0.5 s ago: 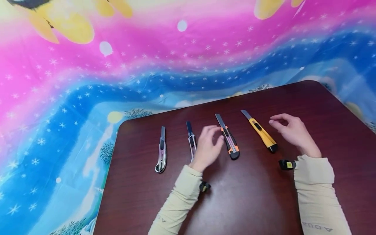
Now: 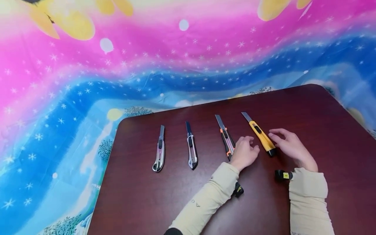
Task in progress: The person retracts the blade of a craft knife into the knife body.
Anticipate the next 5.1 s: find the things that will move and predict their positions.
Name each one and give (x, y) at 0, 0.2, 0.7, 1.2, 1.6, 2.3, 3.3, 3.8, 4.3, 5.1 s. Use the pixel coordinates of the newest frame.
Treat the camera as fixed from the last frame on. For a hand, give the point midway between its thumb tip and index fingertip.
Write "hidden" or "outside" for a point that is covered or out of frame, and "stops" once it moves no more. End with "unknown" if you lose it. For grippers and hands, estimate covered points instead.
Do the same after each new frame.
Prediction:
yellow craft knife: (261, 136) (261, 136) (259, 133) (262, 131) (256, 129) (219, 140) (217, 146) stops
left hand: (259, 143) (262, 142) (268, 144) (268, 138) (260, 136) (224, 154) (227, 166) stops
right hand: (273, 132) (271, 132) (265, 134) (268, 131) (265, 125) (221, 130) (212, 135) (211, 133) stops

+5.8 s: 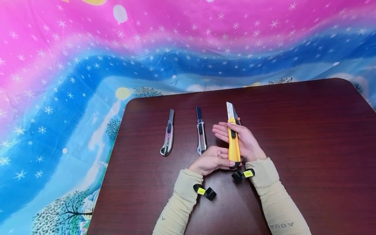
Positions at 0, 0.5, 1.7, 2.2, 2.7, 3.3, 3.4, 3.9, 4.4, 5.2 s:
left hand: (239, 162) (239, 160) (239, 162) (239, 161) (237, 158) (237, 160) (237, 160) (236, 158) (234, 154) (233, 152)

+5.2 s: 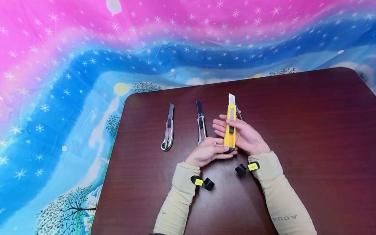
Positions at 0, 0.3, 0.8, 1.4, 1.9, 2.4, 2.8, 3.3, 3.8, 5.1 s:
right hand: (225, 118) (226, 118) (226, 119) (221, 122) (220, 121) (223, 119) (223, 119) (220, 123) (220, 122) (220, 127)

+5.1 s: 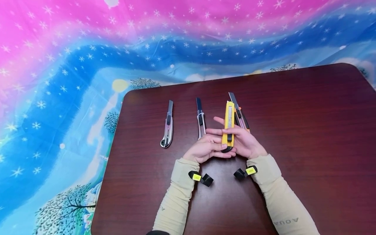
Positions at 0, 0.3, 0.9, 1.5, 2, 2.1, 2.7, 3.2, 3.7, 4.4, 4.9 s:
yellow craft knife: (229, 125) (228, 126) (229, 124) (229, 122) (235, 121) (239, 118) (279, 118) (287, 121) (289, 122) stops
orange and black craft knife: (240, 117) (240, 117) (240, 117) (240, 117) (240, 117) (240, 117) (240, 117) (240, 117) (243, 115) (243, 117) (237, 125)
left hand: (233, 146) (232, 146) (233, 144) (233, 140) (237, 141) (237, 142) (239, 147) (241, 129) (246, 123) (250, 127) (240, 138)
right hand: (221, 124) (220, 124) (220, 127) (227, 127) (233, 126) (237, 124) (284, 118) (292, 123) (297, 124) stops

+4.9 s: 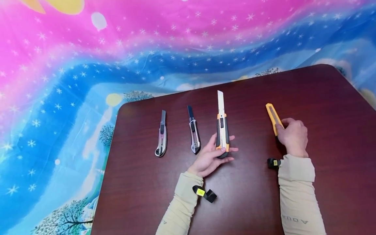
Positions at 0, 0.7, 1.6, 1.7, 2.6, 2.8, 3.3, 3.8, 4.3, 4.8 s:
orange and black craft knife: (223, 128) (229, 134) (231, 135) (231, 135) (230, 135) (230, 135) (229, 136) (228, 136) (232, 133) (231, 134)
left hand: (228, 140) (233, 150) (237, 155) (237, 155) (237, 155) (237, 155) (236, 154) (235, 153) (238, 155) (238, 157)
right hand: (283, 121) (222, 125) (223, 127) (222, 127) (222, 128) (221, 128) (220, 128) (219, 128) (223, 125) (223, 126)

